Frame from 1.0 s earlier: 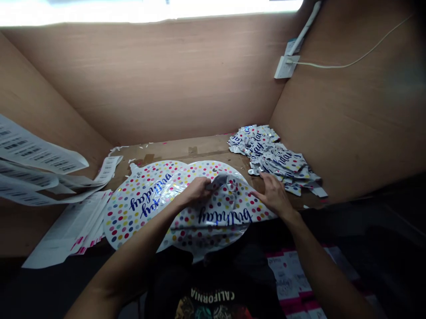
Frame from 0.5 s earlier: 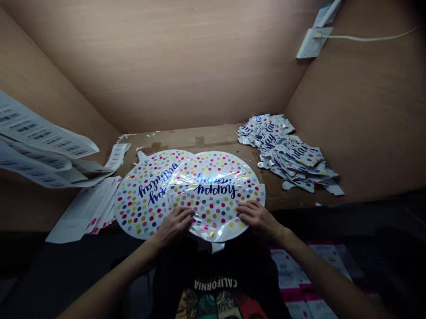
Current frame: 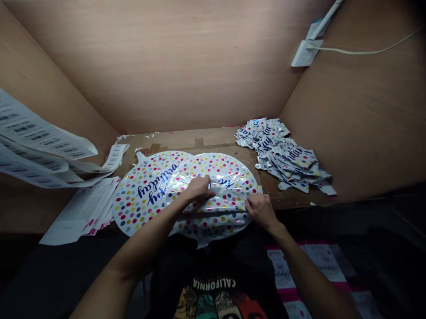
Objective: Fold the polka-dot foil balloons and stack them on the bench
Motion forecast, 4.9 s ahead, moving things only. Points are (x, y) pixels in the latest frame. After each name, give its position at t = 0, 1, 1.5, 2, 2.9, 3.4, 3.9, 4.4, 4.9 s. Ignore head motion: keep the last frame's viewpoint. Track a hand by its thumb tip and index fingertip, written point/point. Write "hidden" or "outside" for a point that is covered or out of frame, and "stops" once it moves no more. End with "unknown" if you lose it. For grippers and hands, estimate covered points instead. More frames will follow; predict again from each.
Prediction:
polka-dot birthday foil balloon: (223, 198) (220, 219) (219, 224) (298, 148) hidden hidden hidden hidden hidden
polka-dot birthday foil balloon: (214, 168) (214, 168) (214, 168) (214, 168) (214, 185) (206, 190) (214, 168) stops
left hand: (212, 194)/(209, 189) (217, 215)/(215, 214) (210, 211)/(213, 215) (212, 223)/(217, 216) (215, 210)/(212, 206) (206, 218)/(209, 220) (190, 170)/(175, 153) (185, 161)/(186, 160) (179, 157)/(178, 164)
right hand: (247, 201)/(250, 206) (234, 194)/(229, 193) (233, 205)/(232, 209) (304, 141)/(307, 141) (224, 203)/(230, 210) (225, 201)/(227, 205) (224, 163)/(231, 166) (250, 177)/(249, 183) (251, 176)/(251, 182)

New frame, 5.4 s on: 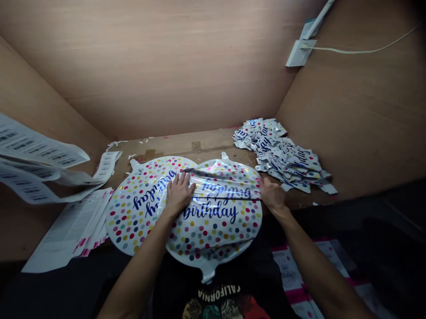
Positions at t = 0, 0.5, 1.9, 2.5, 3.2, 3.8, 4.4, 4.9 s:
polka-dot birthday foil balloon: (222, 181) (232, 200) (230, 196) (229, 223) (224, 231) (303, 160) (296, 164) hidden
polka-dot birthday foil balloon: (213, 222) (213, 222) (213, 222) (213, 222) (213, 222) (213, 222) (227, 188) (202, 209)
left hand: (194, 184)/(190, 175) (218, 197)/(210, 191) (226, 198)/(220, 197) (209, 203)/(214, 206) (213, 220)/(216, 223) (215, 227)/(218, 208) (214, 227)/(211, 223) (212, 214)/(209, 217)
right hand: (260, 183)/(265, 186) (267, 199)/(274, 202) (257, 198)/(262, 195) (237, 199)/(234, 201) (236, 210)/(236, 211) (305, 150)/(313, 145) (281, 160)/(284, 152) (233, 212)/(229, 211)

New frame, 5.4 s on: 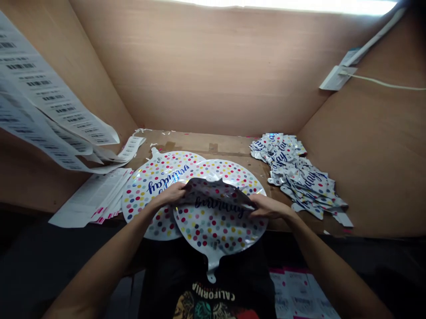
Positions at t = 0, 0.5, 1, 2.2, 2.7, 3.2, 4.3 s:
polka-dot birthday foil balloon: (215, 193) (223, 179) (232, 188) (230, 192) (235, 209) (235, 202) (244, 192)
left hand: (192, 190)/(186, 197) (189, 174)/(187, 177) (209, 178)/(205, 168) (186, 169)/(182, 170) (219, 193)/(215, 191) (206, 217)/(208, 219) (238, 190)/(235, 187)
right hand: (250, 212)/(247, 208) (257, 182)/(260, 188) (269, 195)/(272, 198) (272, 204)/(274, 206) (272, 209)/(277, 205) (255, 212)/(248, 210) (254, 198)/(252, 193)

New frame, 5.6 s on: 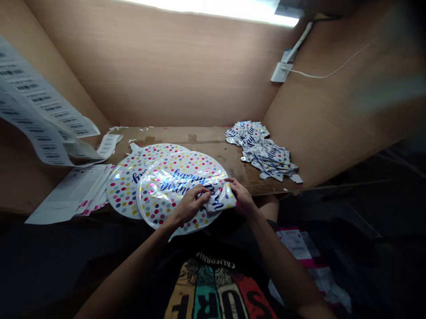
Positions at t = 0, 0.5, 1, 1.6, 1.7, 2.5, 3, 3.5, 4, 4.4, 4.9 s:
polka-dot birthday foil balloon: (220, 195) (214, 205) (282, 154) hidden hidden hidden hidden hidden hidden hidden hidden
polka-dot birthday foil balloon: (181, 187) (181, 187) (181, 187) (196, 168) (195, 168) (194, 174) (197, 174) (198, 159) (209, 163) (214, 175) (202, 179)
left hand: (209, 198)/(212, 196) (214, 192)/(206, 201) (198, 195)/(203, 184) (195, 182)/(191, 188) (196, 179)/(193, 186) (188, 197)/(186, 174) (162, 174)/(168, 176) (168, 157)/(166, 155) (179, 159)/(174, 156) (204, 169)/(201, 168) (181, 190)/(184, 192)
right hand: (228, 184)/(226, 186) (217, 193)/(217, 199) (283, 141)/(287, 140) (205, 196)/(204, 185) (210, 188)/(207, 187) (212, 176)/(215, 182) (229, 191)/(221, 190) (225, 160)/(226, 164) (241, 168)/(243, 170) (240, 174)/(244, 164) (228, 186)/(224, 188)

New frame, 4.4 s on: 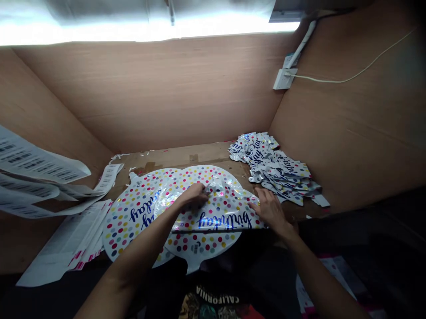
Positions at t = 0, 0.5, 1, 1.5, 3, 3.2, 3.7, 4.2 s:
polka-dot birthday foil balloon: (221, 206) (207, 216) (214, 210) (218, 211) (221, 217) (218, 214) (220, 235) (271, 146)
polka-dot birthday foil balloon: (202, 242) (202, 242) (202, 242) (202, 242) (202, 242) (202, 242) (202, 242) (201, 205)
left hand: (209, 199)/(205, 197) (183, 233)/(186, 235) (197, 204)/(192, 201) (213, 210)/(211, 206) (216, 229)/(213, 206) (212, 218)/(210, 205) (216, 219)/(208, 232) (198, 243)/(196, 242)
right hand: (251, 202)/(254, 190) (238, 224)/(233, 226) (238, 209)/(240, 214) (225, 210)/(223, 204) (226, 206)/(223, 206) (224, 209)/(225, 211) (218, 217)/(221, 224) (272, 132)/(276, 132)

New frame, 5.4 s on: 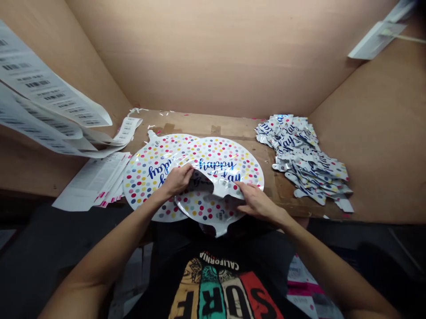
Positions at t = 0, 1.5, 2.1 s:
polka-dot birthday foil balloon: (218, 172) (244, 179) (269, 160)
left hand: (194, 171)/(194, 172) (213, 158)/(206, 152) (220, 158)/(221, 161)
right hand: (242, 201)/(235, 182) (280, 190)/(283, 191) (277, 160)/(277, 148)

